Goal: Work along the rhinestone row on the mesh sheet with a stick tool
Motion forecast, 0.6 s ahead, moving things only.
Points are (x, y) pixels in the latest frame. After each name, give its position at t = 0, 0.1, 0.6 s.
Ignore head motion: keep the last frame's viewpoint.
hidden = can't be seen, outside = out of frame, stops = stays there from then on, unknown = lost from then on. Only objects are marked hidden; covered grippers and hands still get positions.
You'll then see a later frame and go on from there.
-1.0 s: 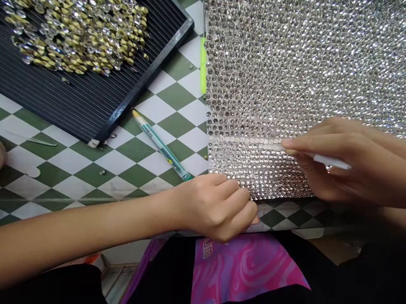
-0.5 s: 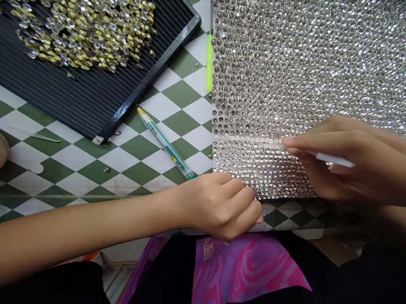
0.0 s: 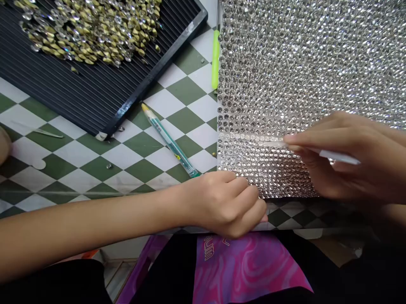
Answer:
white stick tool: (315, 151) (324, 150) (322, 149)

